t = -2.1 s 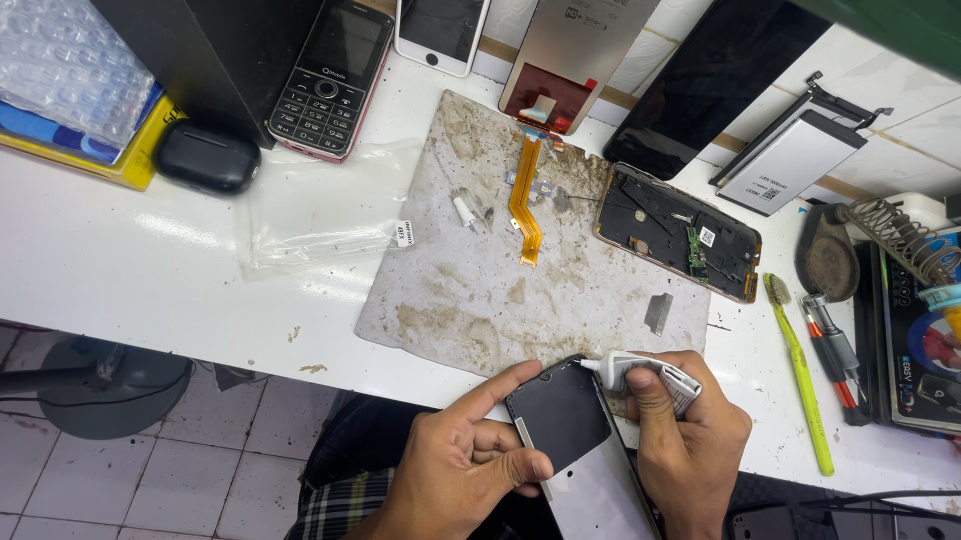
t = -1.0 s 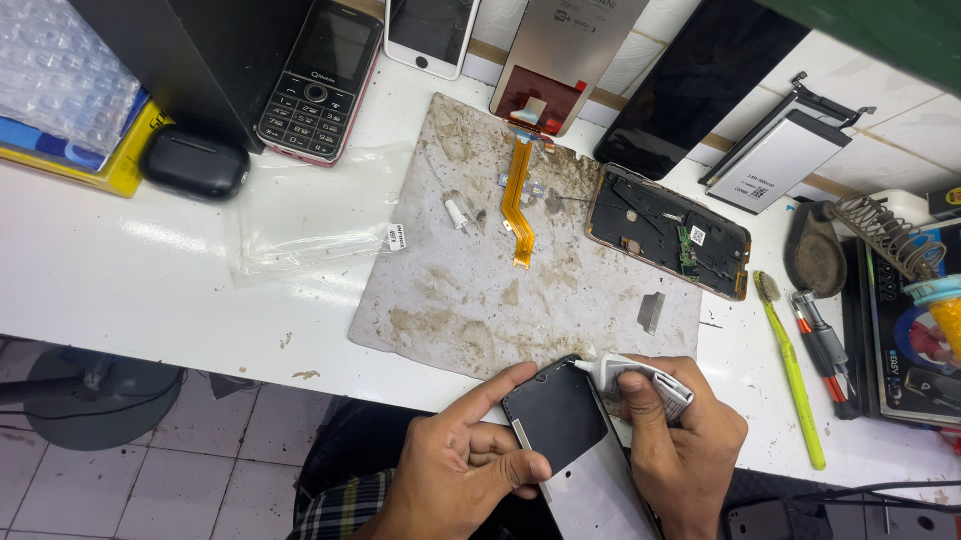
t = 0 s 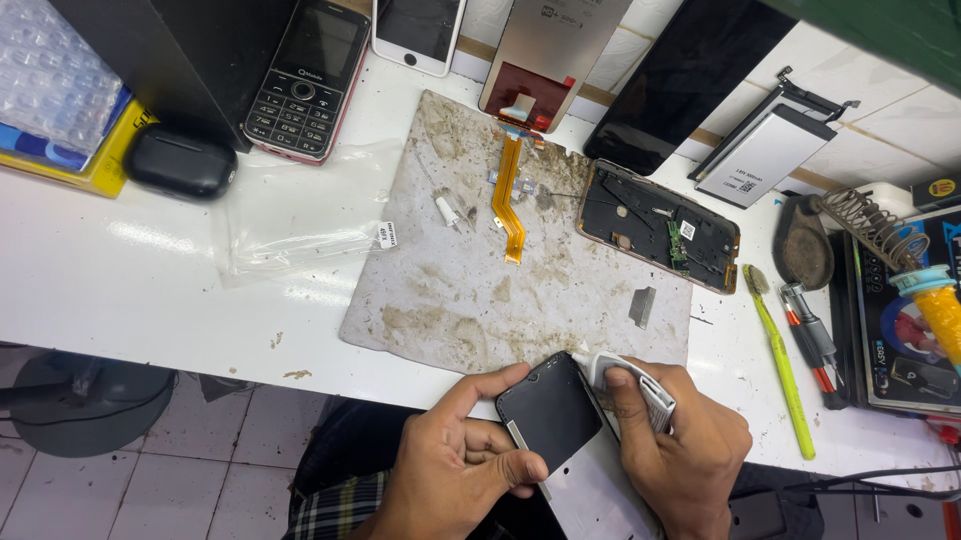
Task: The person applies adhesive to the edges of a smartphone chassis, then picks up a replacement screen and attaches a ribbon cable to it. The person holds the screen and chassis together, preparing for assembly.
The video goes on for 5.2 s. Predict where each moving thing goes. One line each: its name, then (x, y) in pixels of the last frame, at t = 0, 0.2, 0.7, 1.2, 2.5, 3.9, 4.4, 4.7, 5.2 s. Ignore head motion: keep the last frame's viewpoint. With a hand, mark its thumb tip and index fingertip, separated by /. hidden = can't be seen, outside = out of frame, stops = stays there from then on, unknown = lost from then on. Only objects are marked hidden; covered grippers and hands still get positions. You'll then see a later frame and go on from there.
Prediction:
black and silver smartphone chassis: (575, 457) (570, 471) (558, 495) (559, 485) (559, 486) (557, 507) (561, 503) (560, 502) (553, 492)
white adhesive tube: (632, 386) (619, 411) (650, 407) (608, 424) (596, 434) outside outside outside outside
left hand: (544, 457)/(522, 376) (545, 473)/(521, 393) (521, 496)/(500, 413) (542, 506)/(507, 426) (535, 496)/(506, 427) (521, 514)/(495, 435) (517, 510)/(489, 442) (517, 513)/(488, 439) (512, 512)/(476, 447)
right hand: (613, 369)/(626, 367) (598, 395)/(614, 391) (631, 408)/(630, 408) (589, 413)/(608, 395) (581, 420)/(595, 421) (663, 527)/(668, 533) outside outside outside

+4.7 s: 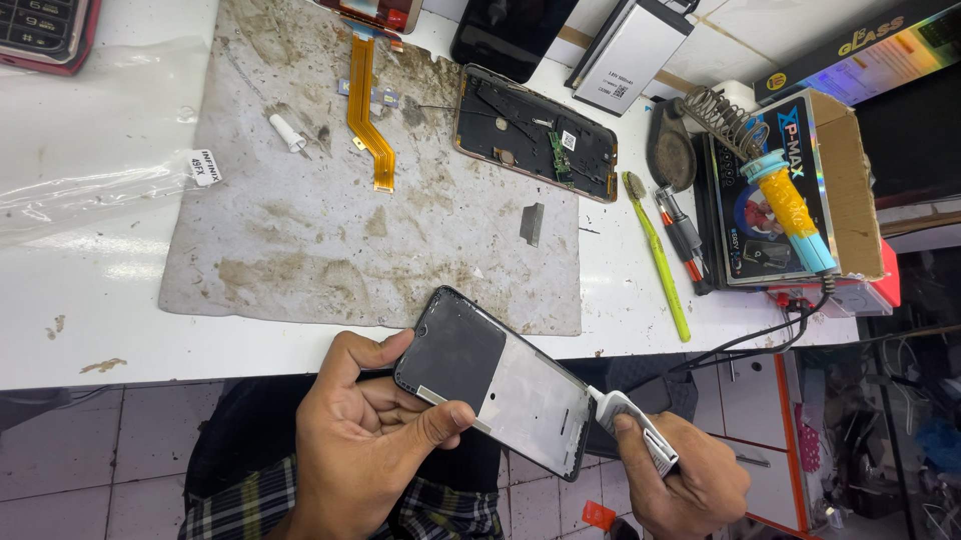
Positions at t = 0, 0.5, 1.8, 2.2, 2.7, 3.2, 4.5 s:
black and silver smartphone chassis: (497, 384) (489, 376) (308, 342) (307, 342) (308, 350) (322, 371) (319, 369)
white adhesive tube: (637, 426) (691, 451) (511, 288) (513, 288) (539, 304) (524, 329) (518, 327)
left hand: (457, 403)/(416, 344) (452, 403)/(404, 354) (272, 405)/(173, 375) (268, 404)/(166, 379) (263, 413)/(131, 404) (185, 433)/(232, 406) (160, 439)/(228, 400)
right hand: (631, 408)/(632, 418) (689, 444)/(686, 435) (495, 275)/(490, 276) (497, 276)/(493, 280) (524, 289)/(516, 287) (512, 309)/(514, 301) (507, 306)/(506, 307)

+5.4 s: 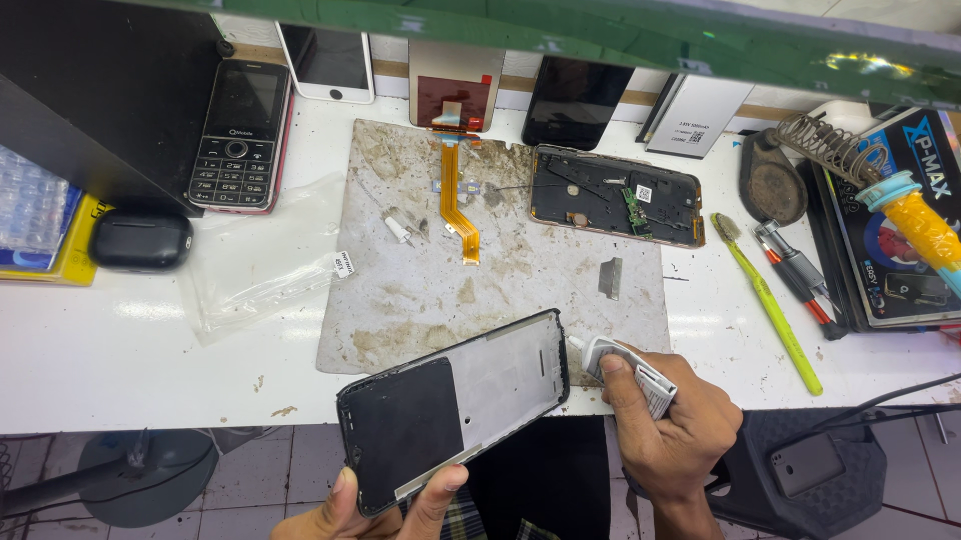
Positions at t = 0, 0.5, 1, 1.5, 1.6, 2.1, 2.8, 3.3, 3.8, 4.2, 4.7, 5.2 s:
black and silver smartphone chassis: (453, 408) (433, 403) (418, 404) (424, 408) (424, 408) (423, 408) (423, 408) (421, 407) (421, 407) (419, 407) (414, 393) (533, 455)
white adhesive tube: (628, 374) (688, 397) (610, 397) (603, 397) (603, 395) (603, 399) (606, 405) (607, 410) (607, 415) (605, 417) (572, 517) (593, 447)
left hand: (364, 446)/(430, 410) (400, 475)/(386, 424) (351, 463)/(374, 432) (342, 467)/(387, 438) (343, 466)/(388, 438) (338, 470)/(391, 442) (329, 474)/(389, 445) (364, 471)/(379, 441) (330, 469)/(399, 438) (335, 470)/(387, 443) (405, 467)/(365, 442) (404, 484)/(449, 450)
right hand: (615, 354)/(615, 355) (671, 377)/(680, 363) (596, 381)/(604, 365) (590, 382)/(597, 366) (589, 379)/(598, 366) (589, 381)/(597, 367) (591, 386)/(596, 378) (594, 390)/(596, 383) (595, 394)/(598, 398) (594, 395)/(597, 403) (584, 528)/(546, 508) (599, 442)/(579, 445)

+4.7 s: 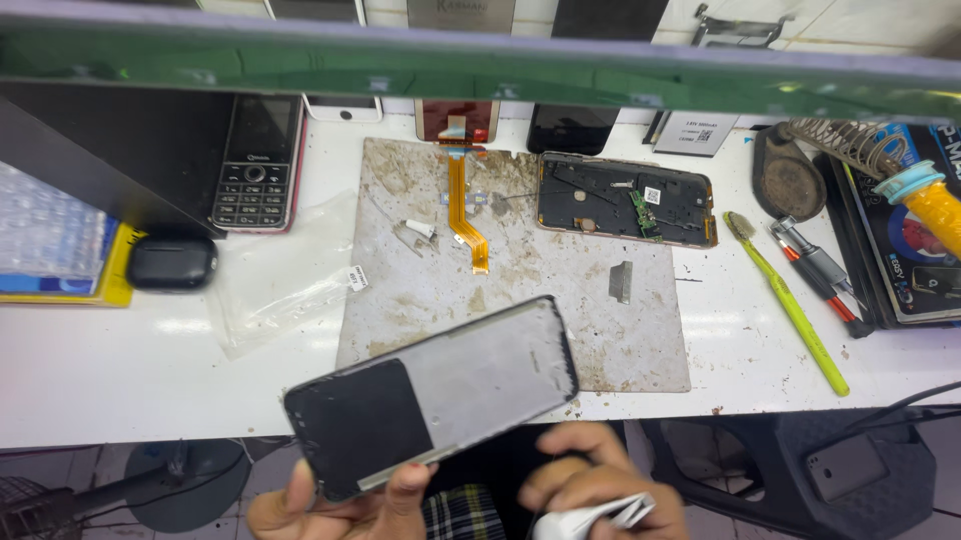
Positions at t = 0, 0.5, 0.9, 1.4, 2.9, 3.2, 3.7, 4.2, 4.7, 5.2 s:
black and silver smartphone chassis: (431, 396) (548, 457) (533, 460) (539, 455) (538, 455) (538, 455) (534, 461) (535, 461) (534, 459) (526, 459)
white adhesive tube: (590, 519) (609, 448) (596, 408) (545, 360) (524, 372) (534, 373) (558, 386) (585, 402) (624, 423) (664, 448)
left hand: (424, 469)/(385, 445) (422, 486)/(467, 451) (486, 500)/(505, 409) (505, 494)/(505, 410) (503, 485)/(497, 404) (504, 484)/(500, 409) (500, 490)/(498, 416) (500, 485)/(493, 416) (500, 485)/(486, 412) (496, 489)/(480, 412)
right hand: (602, 530)/(564, 510) (614, 443)/(595, 446) (601, 410)/(581, 411) (531, 362)/(536, 355) (509, 372)/(511, 363) (519, 371)/(526, 369) (542, 384)/(552, 391) (567, 399)/(577, 403) (607, 416)/(612, 427) (649, 442)/(652, 445)

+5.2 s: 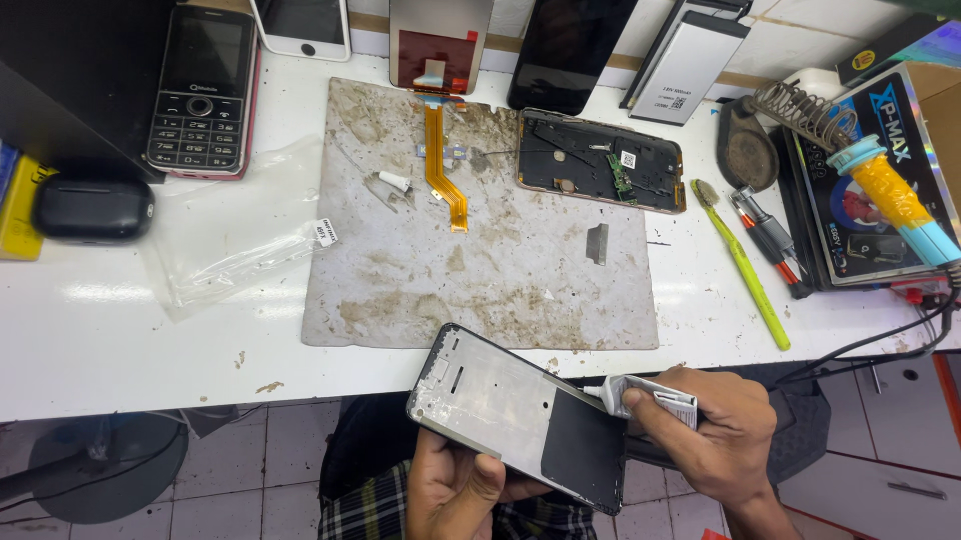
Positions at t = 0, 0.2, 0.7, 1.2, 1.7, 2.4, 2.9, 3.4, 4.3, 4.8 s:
black and silver smartphone chassis: (518, 417) (517, 419) (513, 418) (494, 418) (478, 398) (386, 405) stops
white adhesive tube: (649, 399) (661, 409) (683, 423) (720, 436) (656, 333) (538, 282) (521, 284) (517, 284) (524, 291) (538, 276)
left hand: (494, 444)/(467, 376) (492, 441)/(469, 382) (489, 446)/(463, 382) (479, 457)/(438, 392) (454, 440)/(433, 360) (448, 419)/(388, 385) (465, 428)/(417, 386) (472, 429)/(435, 386) (482, 435)/(467, 392) (486, 439)/(479, 398)
right hand: (635, 394)/(637, 397) (649, 400)/(650, 406) (673, 414)/(673, 424) (710, 425)/(703, 435) (637, 340)/(634, 315) (523, 285)/(527, 287) (505, 284)/(507, 284) (500, 283)/(504, 282) (509, 289)/(516, 295) (522, 271)/(527, 271)

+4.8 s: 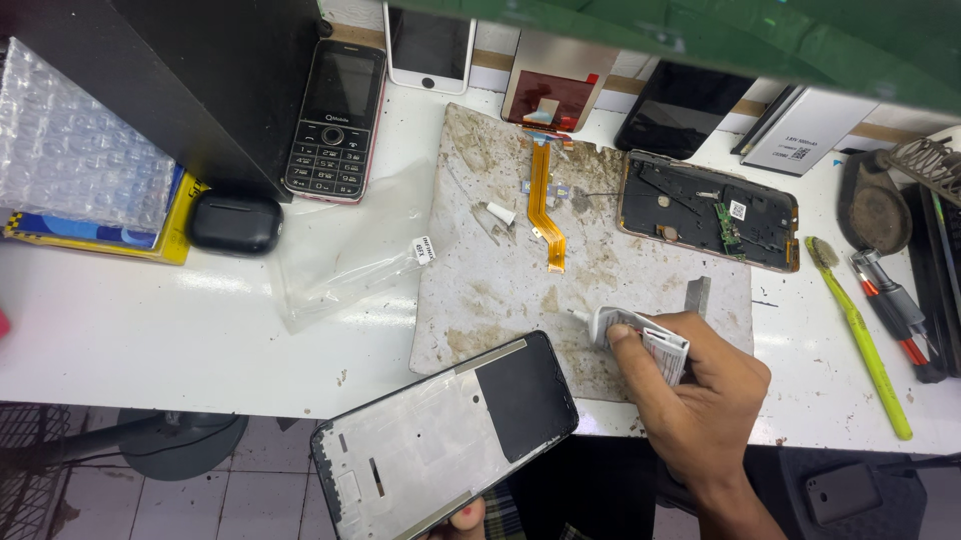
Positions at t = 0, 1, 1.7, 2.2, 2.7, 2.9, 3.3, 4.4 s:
black and silver smartphone chassis: (444, 440) (595, 442) (592, 460) (559, 445) (479, 304) (462, 300) (442, 301) (444, 316)
white adhesive tube: (640, 341) (851, 337) (875, 345) (875, 345) (875, 345) (875, 345) (875, 345) (884, 409)
replacement screen with orange ribbon cable: (559, 63) (559, 63) (559, 63) (559, 63) (577, 11) (600, 23) (712, 265) (653, 330)
left hand: (548, 488)/(544, 443) (601, 539)/(616, 506) (492, 501)/(593, 452) (323, 459)/(544, 344) (350, 217)/(473, 192) (378, 213)/(450, 240) (354, 253)/(345, 301) (667, 367)/(643, 271)
right hand: (623, 332)/(626, 331) (821, 334)/(871, 316) (575, 519)/(660, 468) (551, 527)/(686, 394) (602, 33)/(612, 38) outside/(613, 18) (764, 218)/(758, 214) (826, 404)/(881, 369)

